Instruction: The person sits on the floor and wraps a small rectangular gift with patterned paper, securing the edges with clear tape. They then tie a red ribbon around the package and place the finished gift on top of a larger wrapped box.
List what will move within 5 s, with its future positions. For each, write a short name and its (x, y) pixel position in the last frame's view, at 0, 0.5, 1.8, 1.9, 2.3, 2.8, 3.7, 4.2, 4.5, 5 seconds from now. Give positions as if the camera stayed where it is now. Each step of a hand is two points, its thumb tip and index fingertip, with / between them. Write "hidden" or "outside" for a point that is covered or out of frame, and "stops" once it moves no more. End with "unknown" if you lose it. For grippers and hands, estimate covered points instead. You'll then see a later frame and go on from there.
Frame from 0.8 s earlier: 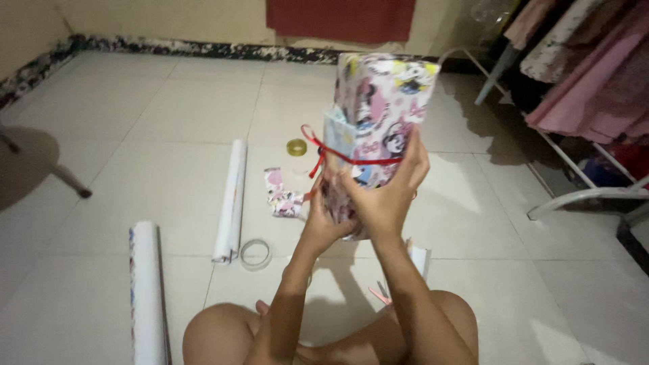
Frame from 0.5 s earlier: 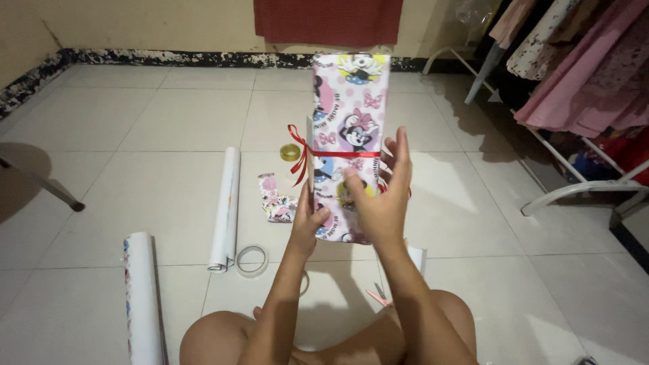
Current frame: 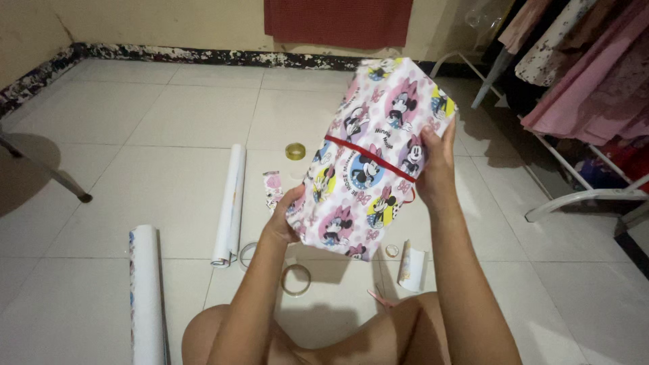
wrapped gift bundle tied with red ribbon: (369, 159) (371, 148) (364, 143) (361, 140) (361, 138) (359, 147) (374, 158) (383, 160) (380, 160) (355, 123)
left hand: (301, 187)/(326, 185) (256, 148)/(317, 169) (261, 144)/(271, 126) (259, 144)/(269, 124) (254, 147)/(270, 125) (264, 174)/(259, 123) (267, 165)/(263, 140) (308, 214)/(293, 182) (331, 233)/(313, 206) (344, 209)/(324, 186)
right hand: (426, 131)/(448, 112) (434, 135)/(420, 122) (419, 171)/(413, 155) (423, 169)/(417, 155) (424, 169)/(425, 152) (452, 168)/(409, 153) (461, 161)/(432, 141) (461, 114)/(429, 109) (450, 77)/(417, 85) (406, 146)/(415, 116)

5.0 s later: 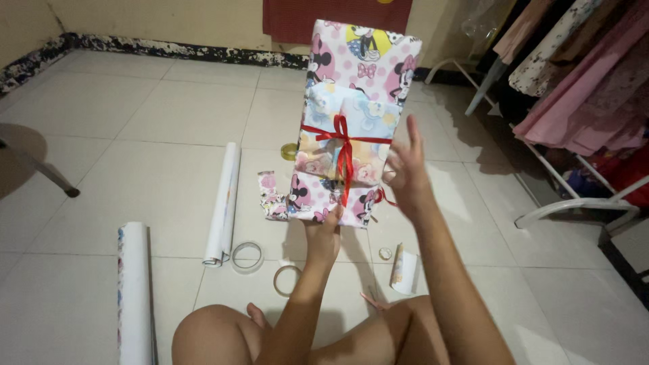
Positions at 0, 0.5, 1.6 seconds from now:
wrapped gift bundle tied with red ribbon: (351, 125) (354, 118) (348, 163)
right hand: (401, 148)/(410, 119) (360, 181)/(375, 147) (362, 210)/(377, 178)

